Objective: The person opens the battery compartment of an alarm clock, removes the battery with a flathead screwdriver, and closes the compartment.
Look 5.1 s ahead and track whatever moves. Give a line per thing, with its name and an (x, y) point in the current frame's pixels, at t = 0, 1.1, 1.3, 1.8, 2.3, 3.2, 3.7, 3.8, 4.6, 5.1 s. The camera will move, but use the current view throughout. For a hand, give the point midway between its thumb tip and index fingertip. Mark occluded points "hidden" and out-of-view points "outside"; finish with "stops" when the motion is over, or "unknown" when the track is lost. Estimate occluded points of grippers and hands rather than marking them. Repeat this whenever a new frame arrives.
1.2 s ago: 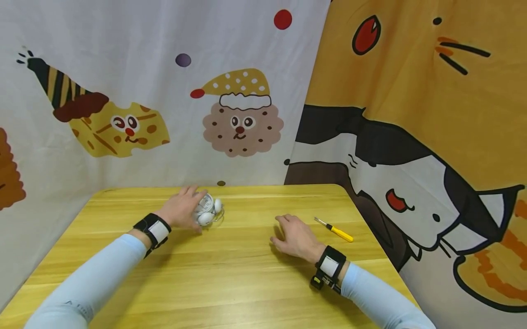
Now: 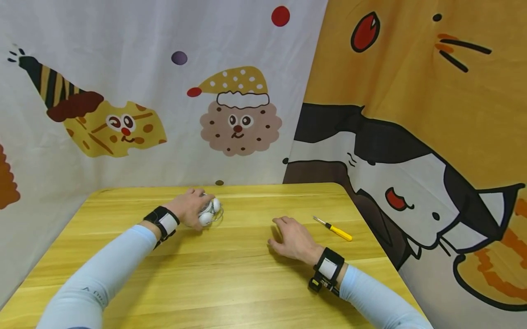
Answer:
white twin-bell alarm clock: (200, 210) (201, 213) (201, 214) (200, 215) (202, 218) (207, 222) (210, 224) (210, 224) (218, 229) (222, 231)
left hand: (210, 213) (208, 212) (208, 211) (208, 212) (208, 217) (214, 219) (218, 220) (219, 219) (218, 228) (220, 230)
right hand: (273, 232) (268, 235) (268, 236) (266, 238) (265, 240) (261, 244) (260, 243) (260, 243) (257, 236) (246, 233)

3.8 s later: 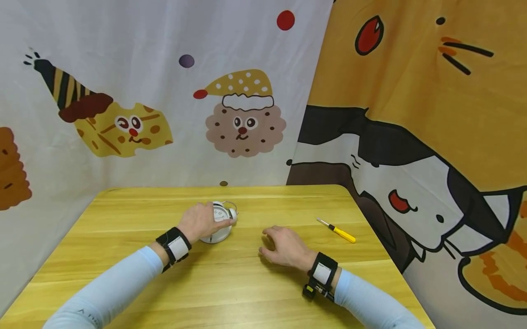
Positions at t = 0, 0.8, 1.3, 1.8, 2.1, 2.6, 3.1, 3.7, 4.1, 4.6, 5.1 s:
white twin-bell alarm clock: (215, 224) (222, 228) (226, 231) (235, 235) (239, 237) (243, 239) (244, 242) (244, 243) stops
left hand: (223, 219) (223, 228) (224, 230) (231, 234) (235, 237) (241, 241) (239, 250) stops
right hand: (263, 243) (261, 236) (250, 233) (245, 239) (251, 241) (256, 243) (257, 246) stops

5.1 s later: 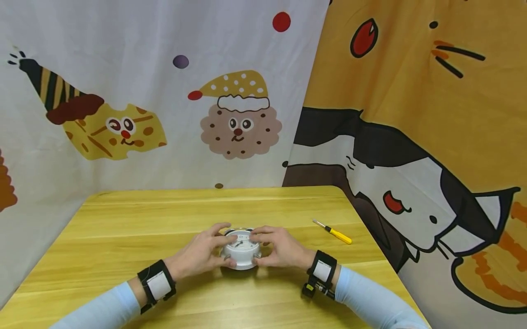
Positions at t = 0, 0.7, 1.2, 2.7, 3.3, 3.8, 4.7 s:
white twin-bell alarm clock: (240, 249) (240, 250) (241, 246) (243, 236) (239, 238) stops
left hand: (239, 252) (237, 252) (239, 248) (238, 225) (235, 225) (234, 229) (231, 232)
right hand: (252, 251) (249, 250) (250, 250) (255, 226) (249, 229) (248, 228) (245, 231)

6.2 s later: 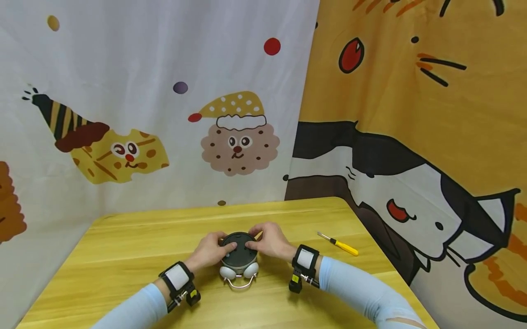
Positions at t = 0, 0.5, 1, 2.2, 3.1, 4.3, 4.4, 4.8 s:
right hand: (249, 241) (248, 241) (246, 240) (242, 242) (241, 240) stops

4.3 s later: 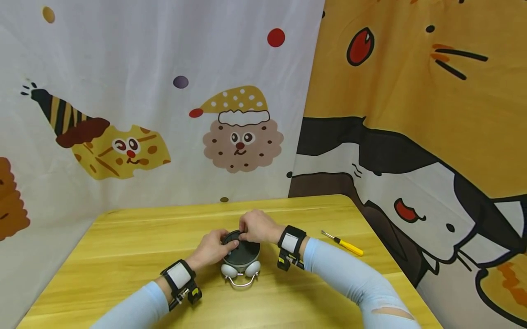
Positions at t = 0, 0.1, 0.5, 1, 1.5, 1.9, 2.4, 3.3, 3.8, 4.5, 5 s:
black battery cover: hidden hidden hidden (241, 235) (244, 233) (245, 229) (253, 224) (277, 220) (282, 227) (290, 237) (296, 244)
right hand: (243, 237) (242, 236) (239, 237) (239, 237) (242, 232) (247, 229) (256, 224) (281, 220) (286, 227) (293, 237) (299, 243)

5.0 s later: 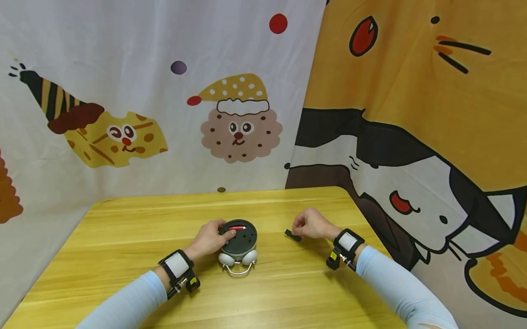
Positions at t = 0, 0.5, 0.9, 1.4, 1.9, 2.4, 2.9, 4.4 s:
right hand: (296, 234) (298, 236) (298, 235) (299, 237) (298, 238) (300, 235) (303, 231) (327, 221)

